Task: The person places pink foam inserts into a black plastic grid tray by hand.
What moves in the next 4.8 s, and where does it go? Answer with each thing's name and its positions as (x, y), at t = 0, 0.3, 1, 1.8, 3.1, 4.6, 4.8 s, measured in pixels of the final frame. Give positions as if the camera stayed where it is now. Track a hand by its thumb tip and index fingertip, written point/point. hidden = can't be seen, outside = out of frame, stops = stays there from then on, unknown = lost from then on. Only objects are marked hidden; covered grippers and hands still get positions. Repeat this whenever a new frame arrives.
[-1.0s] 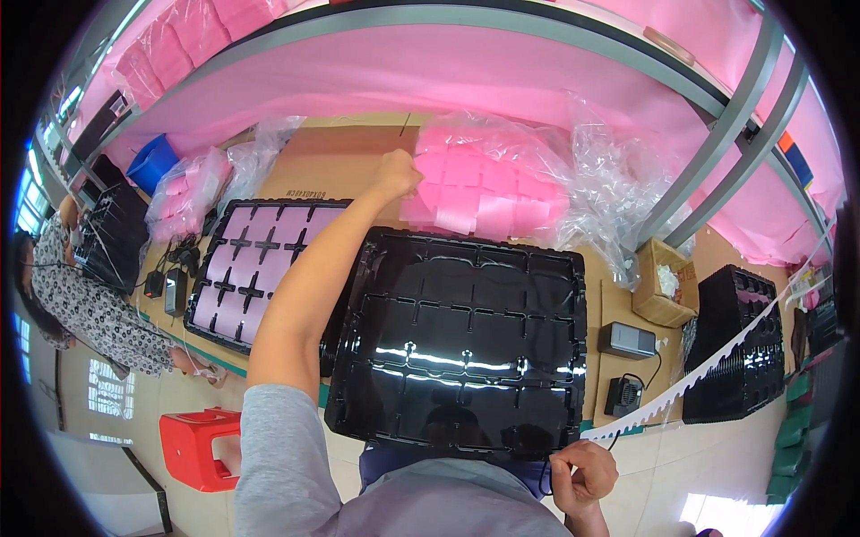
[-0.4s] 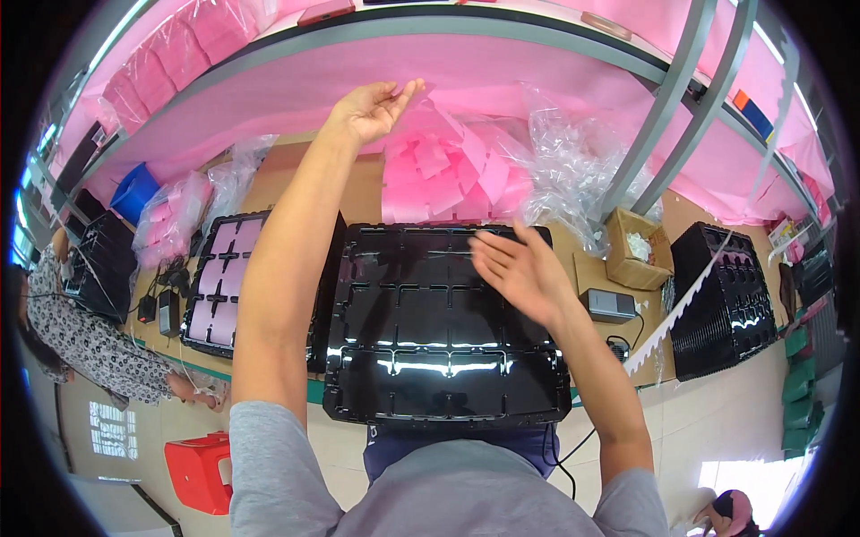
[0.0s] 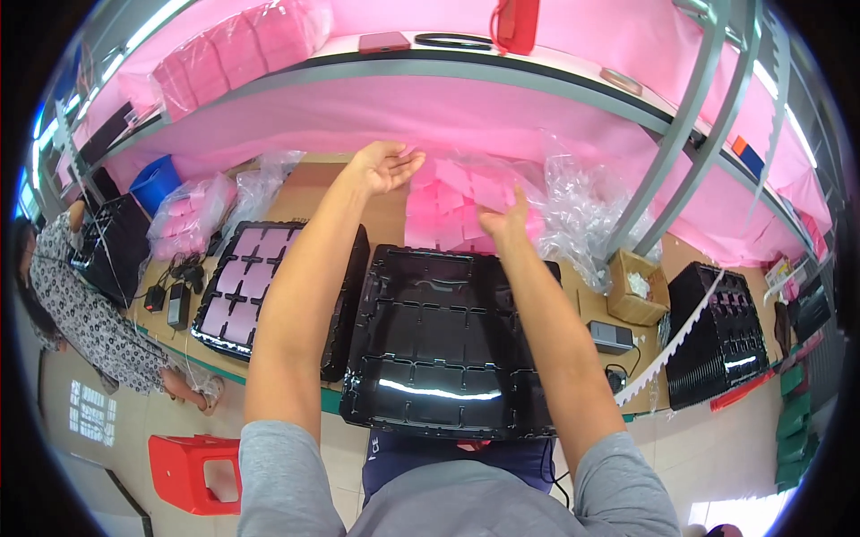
pink foam insert sheet: (464, 195) (464, 196) (474, 223) (475, 329) (466, 332) stops
left hand: (404, 140)/(409, 143) (392, 168)/(395, 172) (376, 206)/(377, 212) (380, 388)/(370, 365) (362, 398)/(361, 389) stops
right hand: (517, 183)/(493, 188) (527, 181)/(529, 182) (575, 224)/(567, 224) (556, 385)/(564, 367) (556, 401)/(559, 394) stops

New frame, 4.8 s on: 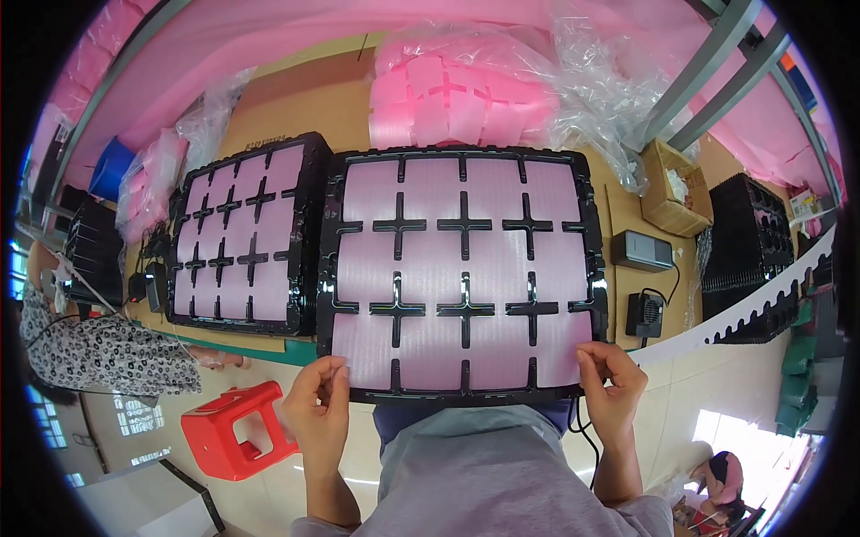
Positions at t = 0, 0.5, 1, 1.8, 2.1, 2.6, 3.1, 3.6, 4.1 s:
left hand: (343, 373)/(339, 363) (344, 373)/(339, 363) (345, 373)/(340, 363) (401, 215)/(381, 170) (404, 227)/(370, 168) (373, 252)/(357, 191) (388, 433)/(374, 346) (384, 435)/(354, 356) (309, 383)/(310, 346)
right hand: (583, 357)/(584, 350) (586, 355)/(586, 350) (586, 355)/(586, 350) (526, 214)/(558, 173) (524, 222)/(557, 171) (538, 244)/(560, 192) (556, 432)/(575, 354) (537, 429)/(572, 360) (606, 385)/(617, 356)

